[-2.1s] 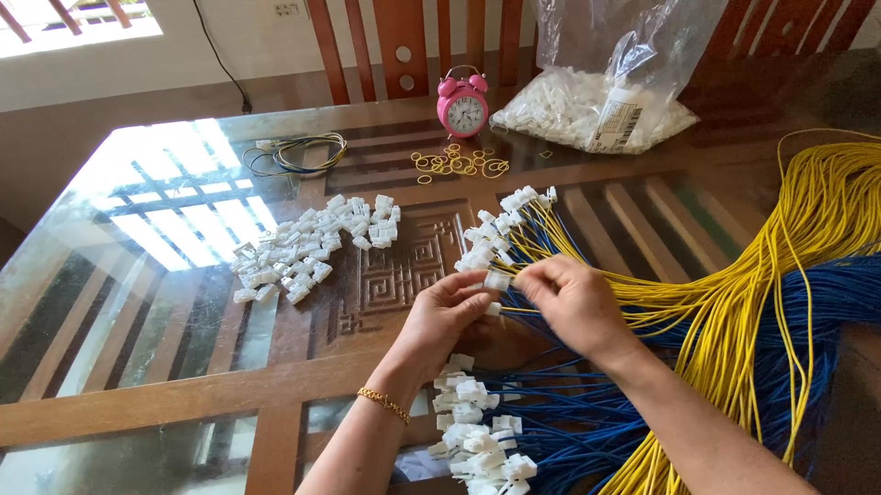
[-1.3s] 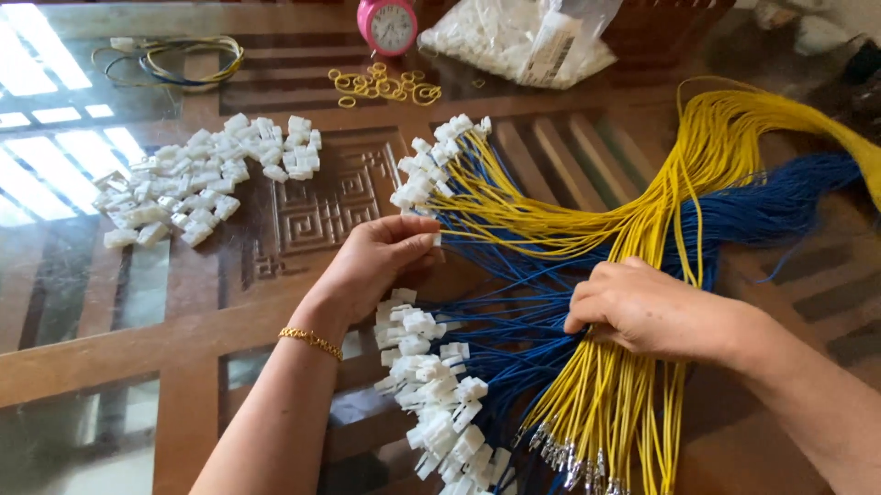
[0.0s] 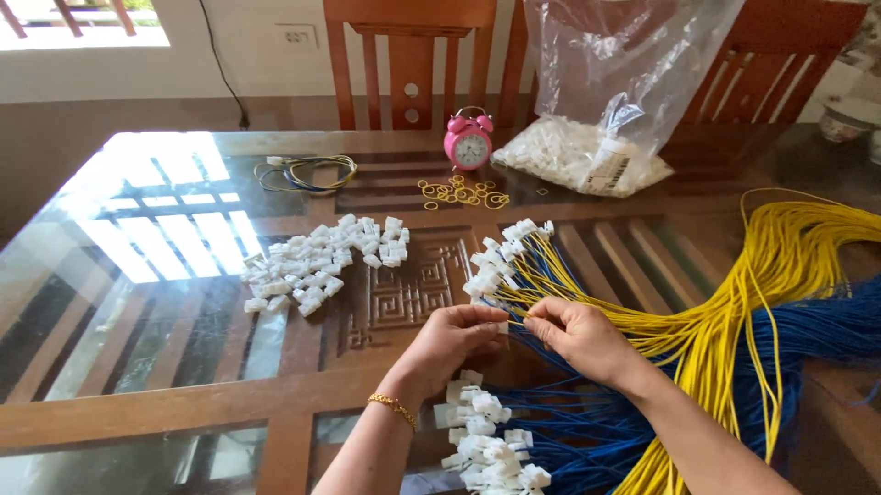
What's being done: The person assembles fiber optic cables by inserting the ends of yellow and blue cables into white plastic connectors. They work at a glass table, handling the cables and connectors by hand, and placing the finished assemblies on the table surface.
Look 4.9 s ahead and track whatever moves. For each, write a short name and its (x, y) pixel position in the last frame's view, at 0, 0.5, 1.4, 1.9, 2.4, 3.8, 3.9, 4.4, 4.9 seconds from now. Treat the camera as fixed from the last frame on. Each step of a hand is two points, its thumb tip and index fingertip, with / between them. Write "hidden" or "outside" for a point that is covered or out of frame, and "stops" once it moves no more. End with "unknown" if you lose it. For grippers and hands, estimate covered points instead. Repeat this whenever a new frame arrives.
right hand: (526, 322)/(522, 327) (527, 325)/(520, 333) (539, 320)/(539, 329) (541, 319)/(541, 336) (534, 324)/(537, 336) (526, 326)/(524, 331) (526, 325)/(522, 329) (525, 327)/(525, 333) (534, 304)/(532, 312)

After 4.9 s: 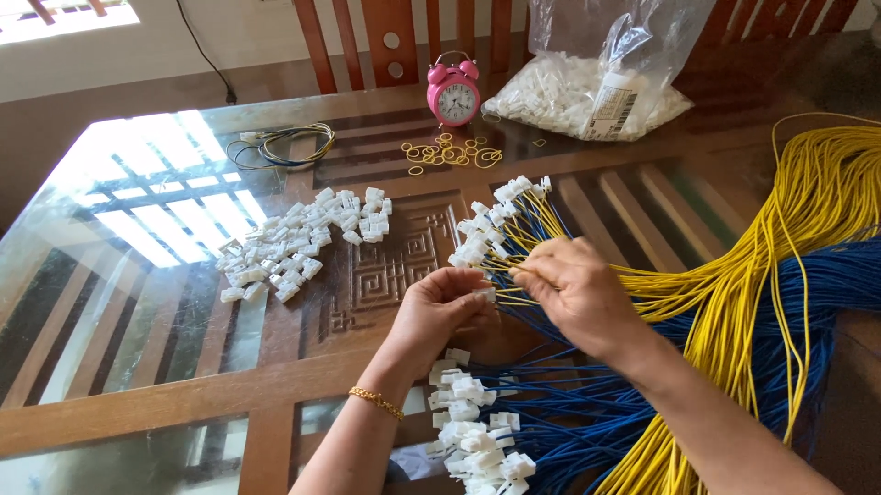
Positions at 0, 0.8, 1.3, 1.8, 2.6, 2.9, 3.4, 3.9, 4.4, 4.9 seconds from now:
white connector with blue cable: (457, 356) (458, 356) (464, 334) (474, 317) (471, 305) (465, 300) (466, 304) (474, 300) (481, 301) (485, 294)
yellow cable: hidden (517, 340) (525, 307) (521, 294) (524, 292) (514, 286) (510, 297) (508, 302) (505, 305) (508, 295)
left hand: (484, 295)/(482, 275) (476, 289)/(484, 270) (468, 303)/(475, 290) (477, 317)/(475, 299) (462, 289)/(468, 288) (461, 281)/(468, 288) (459, 279)/(464, 282) (474, 284)/(474, 285) (482, 293)/(478, 292) (481, 288)/(478, 289)
right hand: (520, 276)/(519, 285) (520, 354)/(537, 354) (524, 319)/(526, 315) (524, 307)/(520, 312) (524, 281)/(509, 280) (512, 279)/(505, 285) (507, 297)/(510, 303) (505, 306)/(508, 310) (505, 309)/(508, 313) (504, 298)/(505, 295)

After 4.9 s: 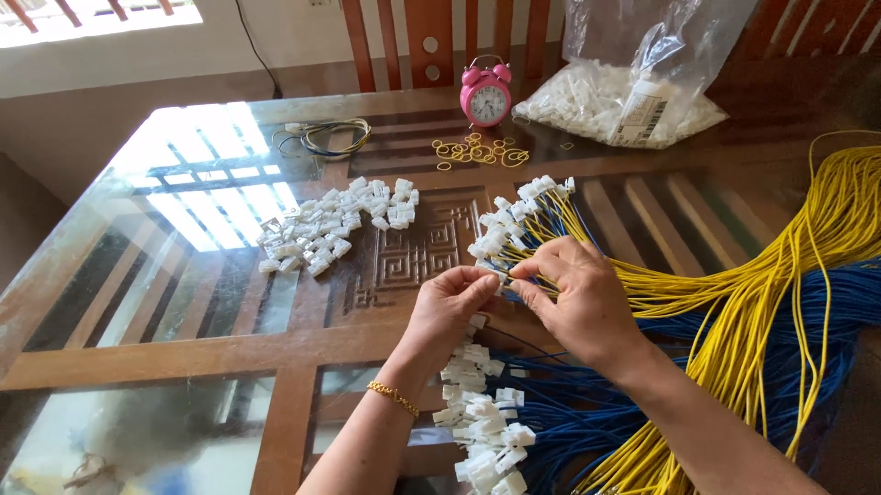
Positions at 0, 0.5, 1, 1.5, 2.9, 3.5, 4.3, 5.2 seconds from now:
white connector with blue cable: (476, 322) (475, 321) (493, 283) stops
yellow cable: hidden hidden hidden (653, 425) (522, 289) (531, 300) stops
right hand: (516, 283)/(517, 280) (513, 331)/(522, 334) (536, 295)/(538, 297) (655, 432)/(647, 421) (525, 291)/(518, 295) (530, 309)/(528, 300) (539, 295)/(535, 302) (532, 295)/(536, 307)

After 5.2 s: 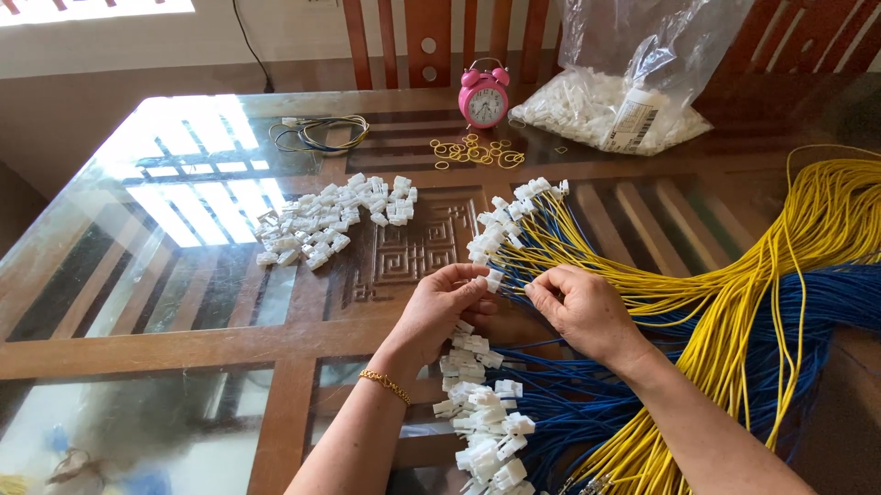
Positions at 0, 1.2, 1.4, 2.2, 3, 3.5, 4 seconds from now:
white connector with blue cable: hidden hidden hidden hidden (477, 343) (487, 317) (491, 296)
left hand: (484, 282)/(488, 273) (485, 281)/(489, 274) (490, 284)/(493, 276) (494, 288)/(498, 275) (491, 285)/(488, 267) (472, 266)/(479, 262) (477, 284)/(485, 269)
right hand: (529, 288)/(533, 301) (522, 292)/(525, 304) (517, 294)/(519, 305) (521, 288)/(525, 300) (546, 346)/(549, 346) (560, 290)/(565, 293) (546, 281)/(546, 287)

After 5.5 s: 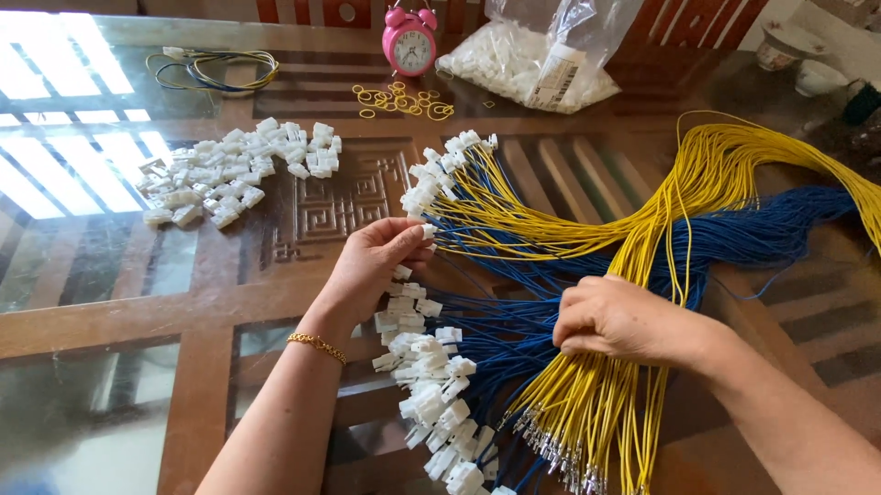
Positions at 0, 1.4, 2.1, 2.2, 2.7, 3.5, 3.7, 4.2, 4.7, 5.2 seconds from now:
white connector with blue cable: hidden hidden hidden hidden hidden hidden (400, 271) (400, 270) (428, 228) (426, 234)
yellow cable: (564, 349) (455, 234) (459, 231) (459, 233) (457, 237) (452, 239) (456, 230) hidden hidden hidden
left hand: (420, 226)/(423, 224) (414, 228)/(422, 226) (412, 228)/(423, 227) (412, 229)/(423, 227) (418, 230)/(428, 231) (419, 227)/(424, 226) (409, 214)/(415, 216) (398, 208)/(411, 218) (413, 224)/(416, 222) (414, 225)/(422, 215)
right hand: (558, 352)/(569, 350) (458, 235)/(454, 235) (461, 235)/(461, 234) (461, 239)/(461, 237) (460, 237)/(461, 241) (447, 252)/(447, 250) (454, 255)/(451, 257) (435, 284)/(444, 286) (482, 250)/(483, 248) (562, 332)/(556, 333)

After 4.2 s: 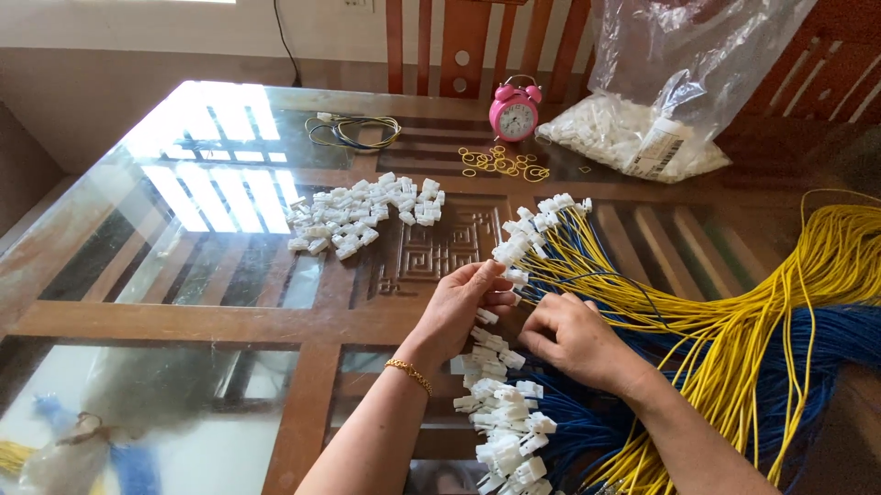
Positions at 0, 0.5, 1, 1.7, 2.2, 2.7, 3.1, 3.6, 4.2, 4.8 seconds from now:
white connector with blue cable: (486, 316) (519, 281) (517, 286) (514, 281) (515, 284) (516, 284) (516, 285) (518, 286) (521, 289) (523, 292)
yellow cable: hidden hidden (641, 414) (550, 290) (554, 290) (551, 295) stops
left hand: (493, 259)/(503, 269) (504, 275)/(506, 273) (507, 277)/(514, 268) (507, 276)/(509, 272) (506, 279)/(509, 276) (506, 277)/(506, 275) (507, 278)/(507, 277) (509, 279)/(510, 279) (517, 284)/(515, 282) (520, 290)/(516, 284)
right hand: (518, 335)/(527, 338) (571, 309)/(572, 307) (649, 408)/(642, 408) (550, 297)/(548, 294) (553, 291)/(551, 292) (551, 301)/(550, 299) stops

